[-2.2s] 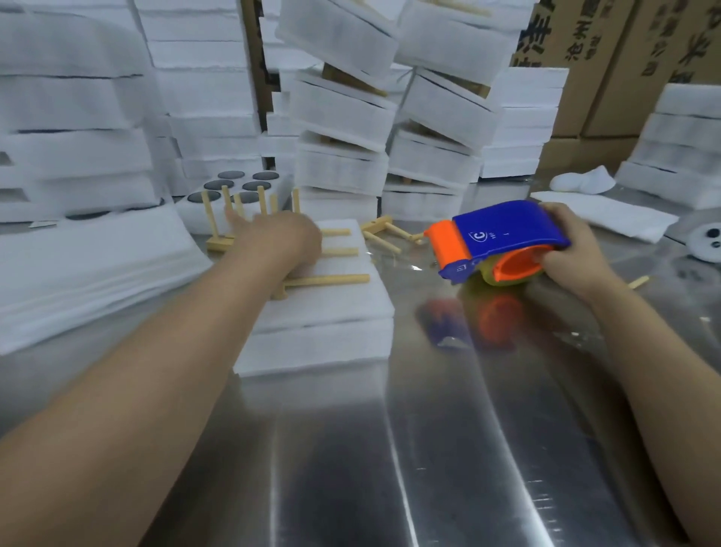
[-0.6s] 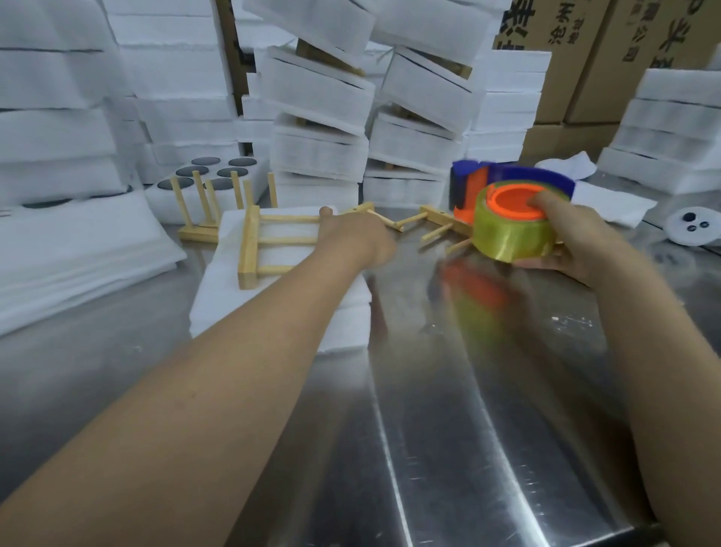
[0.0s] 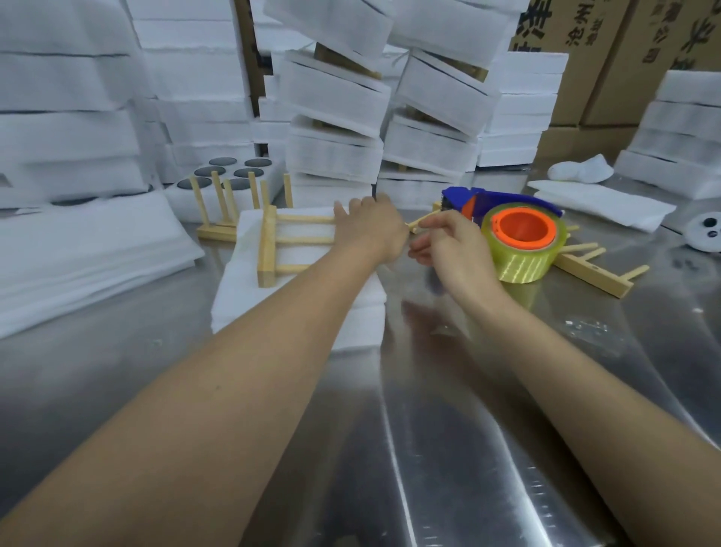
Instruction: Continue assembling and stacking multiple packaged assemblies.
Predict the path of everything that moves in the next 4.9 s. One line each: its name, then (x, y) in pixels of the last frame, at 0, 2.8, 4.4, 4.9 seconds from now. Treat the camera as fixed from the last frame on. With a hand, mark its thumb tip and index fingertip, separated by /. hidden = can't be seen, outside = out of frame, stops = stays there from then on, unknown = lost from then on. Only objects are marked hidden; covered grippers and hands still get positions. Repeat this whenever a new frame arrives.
foam package with taped wooden rack: (287, 276) (314, 265) hidden (368, 220)
left hand: (391, 221)/(381, 209) (235, 239)/(263, 246) unknown
right hand: (431, 244)/(415, 229) (339, 217)/(318, 241) unknown

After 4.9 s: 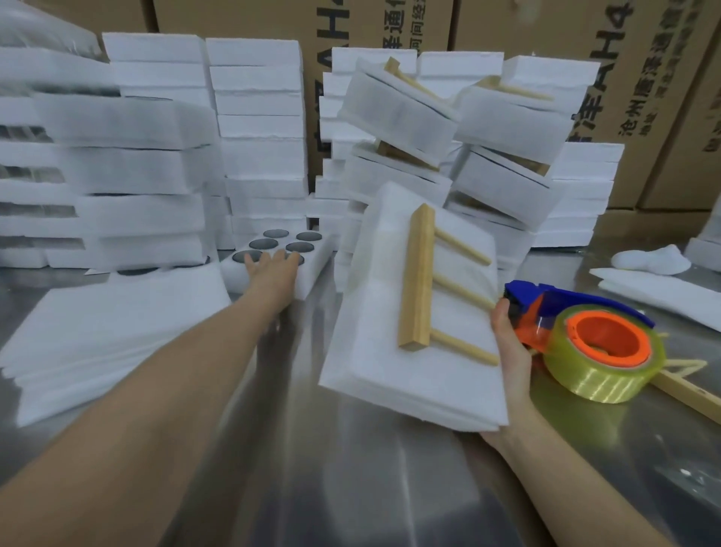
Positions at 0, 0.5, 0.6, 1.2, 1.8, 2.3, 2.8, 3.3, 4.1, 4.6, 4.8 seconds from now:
foam package with taped wooden rack: (419, 307) (437, 299) (442, 301) (433, 300) (293, 279) (290, 264) (288, 271) (297, 273) (271, 282) stops
foam tray with six glass cups: (279, 253) (283, 281) (281, 289) (284, 408) (293, 441) stops
white foam sheet: (113, 316) (113, 316) (113, 316) (113, 316) (113, 316) (113, 316) (113, 316) (113, 316) (110, 319) (331, 418) (314, 409)
left hand: (278, 280)/(295, 256) (315, 310)/(316, 283) (321, 323)/(319, 292) outside/(318, 483) (257, 236)/(280, 259) (261, 232)/(272, 250) (229, 241)/(233, 249) (289, 271)/(297, 274) (132, 303)/(149, 272) (207, 419)/(286, 382) (236, 357)/(271, 343)
right hand: (539, 322)/(527, 307) (509, 297)/(479, 285) (516, 295)/(474, 284) (514, 297)/(466, 290) (468, 288)/(421, 274) (359, 381)/(338, 357) (390, 356)/(363, 343) (480, 339)/(459, 315) (384, 359)/(392, 321) (426, 312)/(386, 316) (382, 366)/(375, 339)

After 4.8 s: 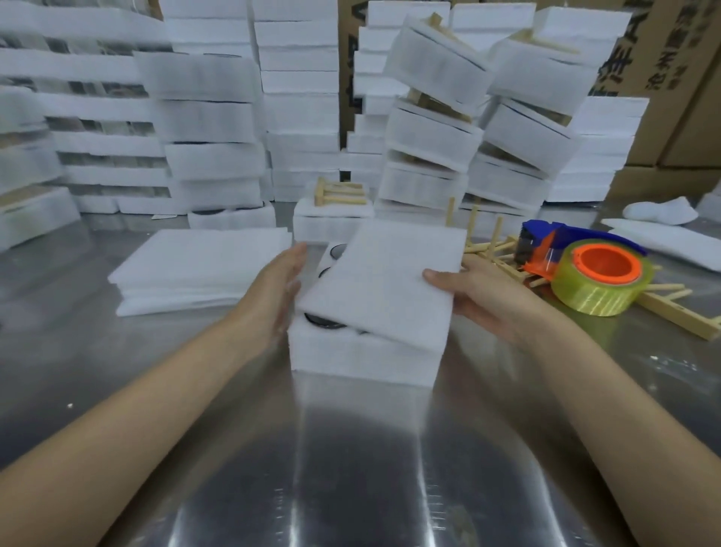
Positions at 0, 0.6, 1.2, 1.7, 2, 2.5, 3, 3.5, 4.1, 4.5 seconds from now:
blue and orange tape dispenser: (588, 266) (588, 266) (588, 266) (588, 266) (588, 266) (588, 266) (588, 266) (583, 266) (508, 180) (444, 217)
foam tray with six glass cups: (363, 344) (379, 328) (384, 331) stops
wooden three-peg rack: (464, 253) (464, 253) (464, 253) (446, 256) (453, 252) (369, 257) stops
left hand: (314, 264)/(339, 255) (333, 290)/(346, 261) (350, 274)/(335, 243) (355, 282)/(347, 252) (353, 279)/(347, 251) (351, 270)/(325, 241) (344, 270)/(342, 248) (327, 259)/(348, 267) (334, 200)/(363, 224) (358, 213)/(370, 223)
right hand: (424, 274)/(416, 257) (406, 260)/(411, 247) (399, 262)/(408, 242) (457, 260)/(457, 237) (464, 260)/(459, 251) (383, 274)/(377, 262) (387, 255)/(374, 246) (612, 262)/(629, 282) (507, 213)/(505, 193) (459, 241)/(459, 194)

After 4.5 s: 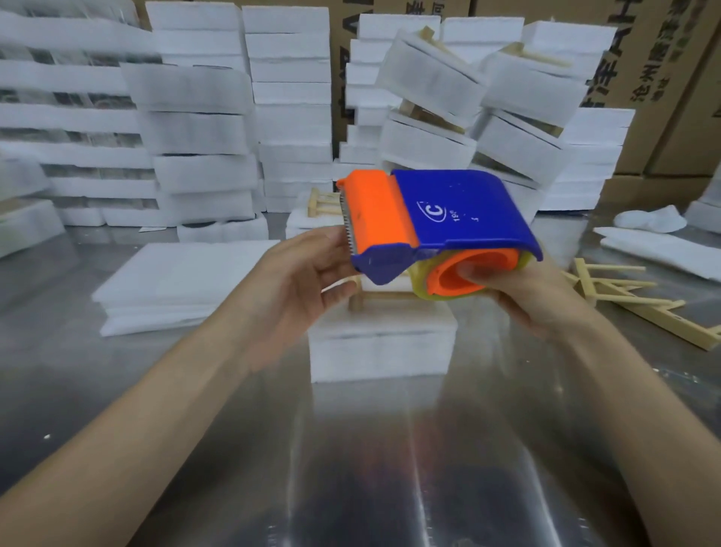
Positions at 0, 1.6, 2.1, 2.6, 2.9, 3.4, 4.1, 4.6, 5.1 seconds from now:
blue and orange tape dispenser: (442, 231) (485, 262) (484, 263) (484, 263) (543, 266) (527, 271) (512, 255) (530, 266) (616, 291)
left hand: (355, 230)/(368, 241) (299, 282)/(293, 310) (310, 328)/(302, 305) (395, 250)/(374, 234) (395, 249)/(372, 230) (451, 262)/(444, 263) (445, 277)/(439, 271) (446, 269)/(449, 269) (439, 255)/(434, 261)
right hand: (459, 257)/(456, 208) (477, 259)/(470, 237) unknown

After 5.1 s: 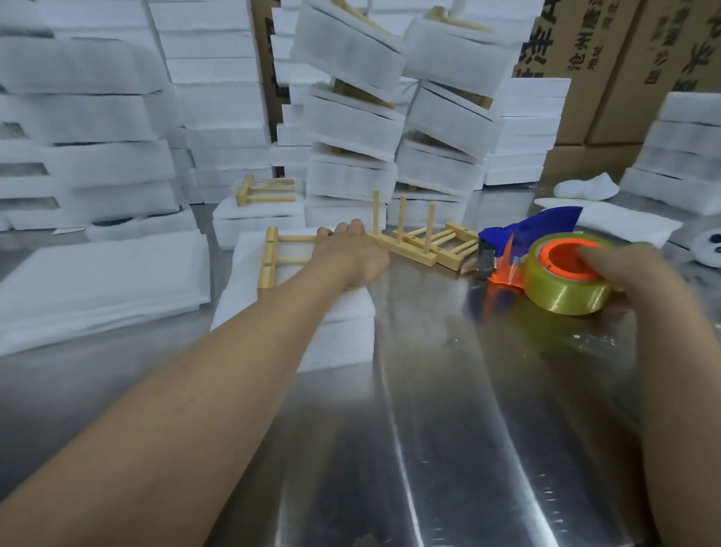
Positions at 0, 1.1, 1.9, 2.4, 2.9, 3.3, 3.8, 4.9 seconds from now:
foam tray with six glass cups: (336, 341) (336, 341) (315, 319) (294, 299) (260, 195) (261, 198) (269, 186) (200, 181)
white foam sheet: (246, 279) (246, 279) (298, 267) (282, 240) (260, 162) (259, 168) (279, 164) hidden
wooden three-peg rack: (279, 259) (279, 259) (292, 247) (278, 217) (262, 138) (267, 154) (281, 147) hidden
foam tray with six glass cups: (79, 65) (79, 65) (79, 65) (79, 65) (79, 65) (79, 65) (79, 65) (244, 57)
left hand: (369, 238)/(368, 245) (382, 209)/(348, 207) (238, 233)/(239, 216) (224, 211)/(253, 220) (225, 111)/(226, 128) (274, 99)/(251, 134) (267, 199)/(272, 140) (227, 149)/(251, 112)
right hand: (576, 256)/(623, 267) (359, 285)/(354, 292) (351, 231)/(361, 200) (373, 228)/(323, 230) (345, 251)/(312, 254) (333, 259)/(307, 270) (326, 269)/(305, 277) (368, 240)/(344, 232)

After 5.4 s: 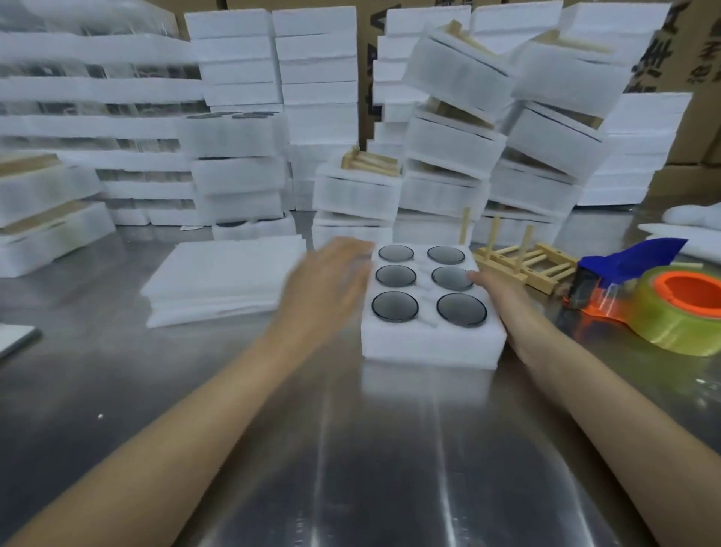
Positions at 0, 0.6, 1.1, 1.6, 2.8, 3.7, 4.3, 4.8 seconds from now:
blue and orange tape dispenser: (653, 295) (653, 295) (653, 295) (653, 295) (653, 295) (653, 295) (653, 295) (626, 267)
foam tray with six glass cups: (430, 302) (424, 302) (430, 335) (403, 342) stops
white foam sheet: (223, 268) (347, 204) (426, 280) (401, 289) (393, 301) stops
wooden three-peg rack: (493, 250) (493, 250) (493, 250) (493, 250) (497, 236) (399, 265) (388, 272) (388, 271)
left hand: (373, 269)/(373, 246) (277, 234)/(310, 213) (378, 272)/(379, 256) (367, 304)/(370, 271) (374, 301)/(366, 260) (356, 286)/(344, 256) (359, 270)/(352, 262) (394, 300)/(386, 252)
right hand: (461, 272)/(454, 273) (464, 270)/(449, 275) (471, 282)/(454, 261) (447, 297)/(420, 274) (509, 254)/(502, 225) (403, 289)/(395, 283) (456, 236)/(447, 230) unknown

